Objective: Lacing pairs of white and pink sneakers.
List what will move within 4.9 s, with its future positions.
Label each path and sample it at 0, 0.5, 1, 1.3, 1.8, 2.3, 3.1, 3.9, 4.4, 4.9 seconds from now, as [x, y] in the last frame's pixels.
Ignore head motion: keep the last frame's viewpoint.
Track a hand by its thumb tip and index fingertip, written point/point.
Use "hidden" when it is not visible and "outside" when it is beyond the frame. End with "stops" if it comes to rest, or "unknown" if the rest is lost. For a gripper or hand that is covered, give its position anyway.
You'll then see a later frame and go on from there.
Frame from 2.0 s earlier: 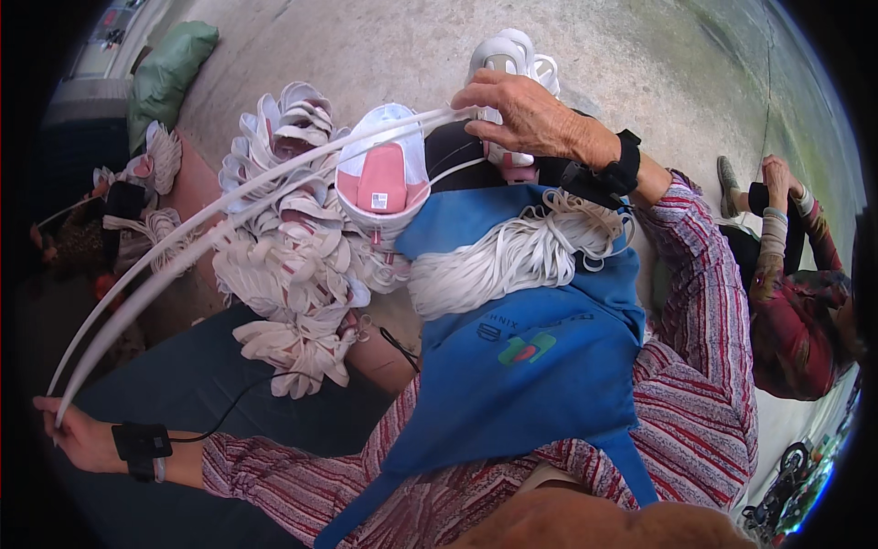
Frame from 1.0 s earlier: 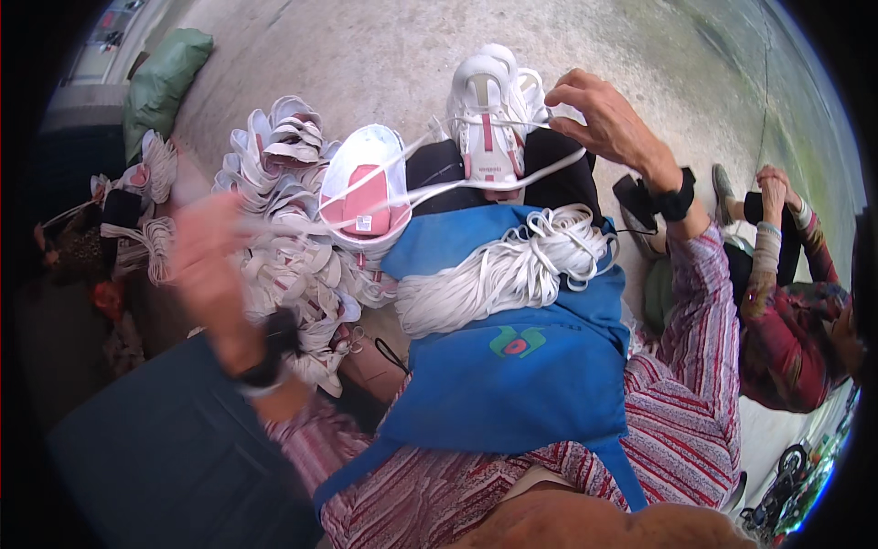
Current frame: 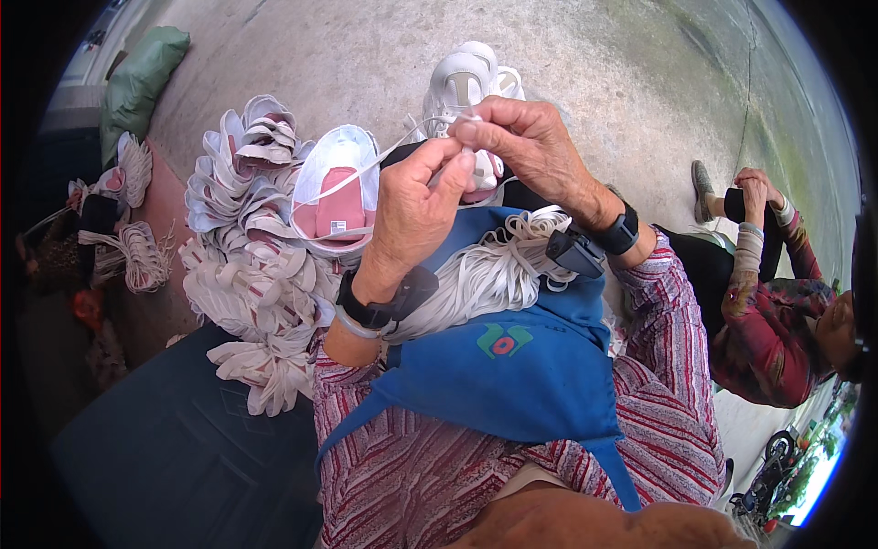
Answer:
white and pink sneaker upper: [464, 107] [464, 107] [464, 107] [463, 123] [462, 128] stops
white shoelace: [446, 124] [454, 124] [454, 123] [458, 119] [448, 121] [458, 119] [464, 117] [460, 118] stops
left hand: [476, 161]/[473, 148] [373, 148]/[385, 138] [394, 133]/[393, 117] [435, 125]/[425, 122] [431, 114]/[422, 118] [430, 102]/[424, 99] [424, 138]/[422, 142] [427, 125]/[429, 125] [436, 116]/[431, 107] [440, 118]/[435, 109]
right hand: [465, 129]/[455, 133] [591, 45]/[558, 47] [549, 97]/[535, 79] [492, 132]/[495, 125] [489, 107]/[491, 98] [494, 100]/[493, 91] [513, 129]/[509, 122] [495, 113]/[497, 111] [490, 115]/[494, 114] [483, 112]/[490, 114]

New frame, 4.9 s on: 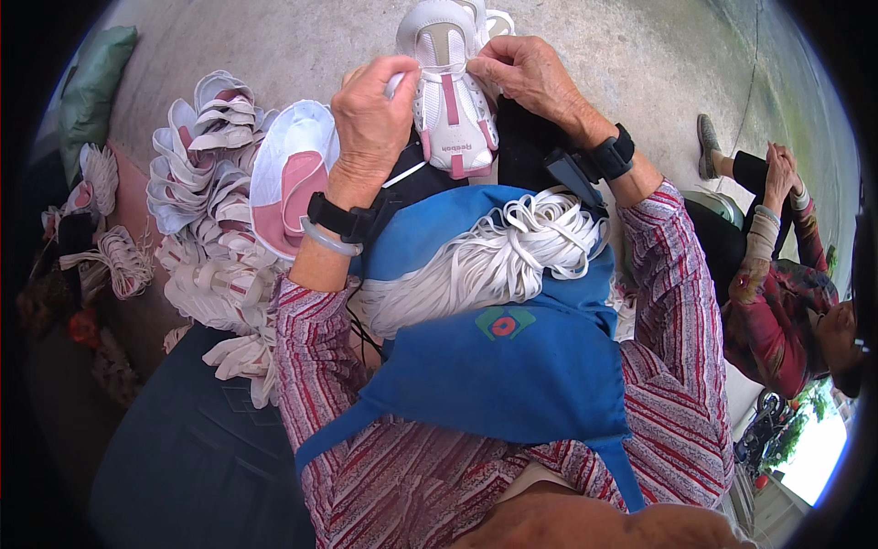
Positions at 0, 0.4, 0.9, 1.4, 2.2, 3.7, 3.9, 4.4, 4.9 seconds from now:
white and pink sneaker upper: [450, 91] [453, 90] [454, 86] [448, 84] [469, 88] [461, 75] [450, 75] [455, 53] [440, 51]
white shoelace: [442, 70] [446, 67] [447, 70] [444, 68] [461, 70] [455, 66] [441, 69] [437, 74] [421, 73]
left hand: [421, 74]/[415, 64] [422, 69]/[412, 59] [424, 70]/[403, 72] [436, 102]/[418, 55] [467, 91]/[456, 81] [440, 91]/[428, 55] [430, 88]/[427, 62] [427, 80]/[432, 59] [410, 70]/[417, 60]
right hand: [476, 63]/[484, 65] [474, 61]/[484, 63] [478, 64]/[490, 59] [486, 102]/[486, 62] [505, 103]/[483, 68] [468, 99]/[478, 92] [454, 93]/[469, 88] [437, 89]/[458, 79] [433, 81]/[440, 71]

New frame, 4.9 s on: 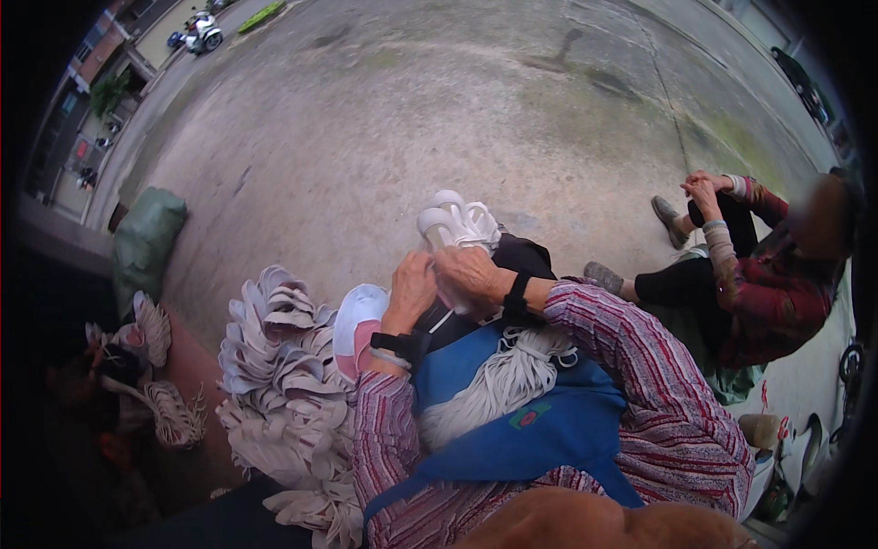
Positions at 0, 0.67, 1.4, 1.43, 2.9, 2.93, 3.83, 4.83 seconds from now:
white and pink sneaker upper: [444, 247] [448, 249] [450, 260] [451, 262] [462, 263] stops
white shoelace: [436, 266] [435, 266] [472, 335] [473, 346] [487, 334] [484, 336] [460, 300] [465, 271]
left hand: [428, 265]/[431, 258] [437, 266]/[433, 261] [466, 277]/[489, 291] [468, 281]/[488, 297] [464, 280]/[464, 289] [476, 285]/[480, 295] [467, 310]/[463, 323] [438, 262]/[434, 258]
right hand: [446, 270]/[449, 262] [446, 273]/[452, 268] [504, 376]/[522, 375] [499, 338]/[519, 346] [530, 411]/[538, 399] [529, 413]/[538, 400] [467, 243]/[472, 241] [477, 283]/[478, 277]

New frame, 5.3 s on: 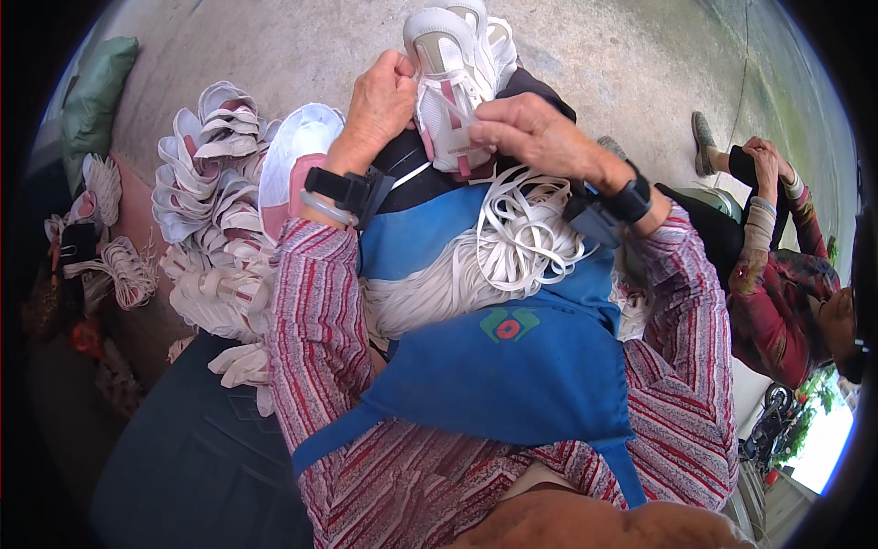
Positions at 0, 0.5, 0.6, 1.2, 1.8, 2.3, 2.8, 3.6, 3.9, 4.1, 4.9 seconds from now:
white and pink sneaker upper: [447, 93] [445, 92] [446, 89] [439, 76] [448, 83] stops
white shoelace: [453, 104] [458, 103] [459, 101] [432, 146] [289, 133] [305, 141] [309, 161] [469, 134] [452, 126] [421, 98] [391, 102]
left hand: [411, 77]/[410, 77] [442, 163]/[437, 102] [438, 155]/[429, 94] [444, 92]/[471, 110] [164, 96]/[170, 77] [154, 115]/[158, 103] [157, 125]/[160, 119] [487, 273]/[472, 268] [456, 124]/[466, 145] [385, 137]/[408, 152] [136, 416]/[133, 413]
right hand: [476, 132]/[486, 146] [483, 133]/[505, 119] [486, 127]/[502, 119] [439, 219]/[446, 213] [546, 230]/[542, 255] [547, 201]/[543, 232] [549, 228]/[529, 250] [464, 138]/[446, 150] [460, 180]/[467, 171] [509, 127]/[504, 148] [580, 49]/[578, 44]

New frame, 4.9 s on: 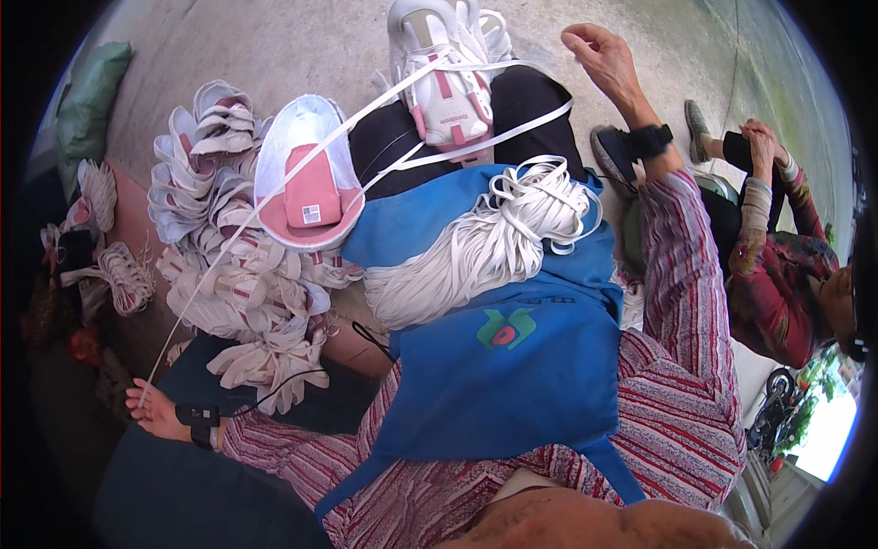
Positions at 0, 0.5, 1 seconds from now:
white shoelace: [384, 99] [392, 104] [413, 77]
left hand: [136, 417]/[134, 414] [305, 144]/[318, 138] [385, 99]/[386, 99]
right hand: [568, 37]/[567, 32] [443, 163]/[437, 150] [439, 143]/[442, 143]

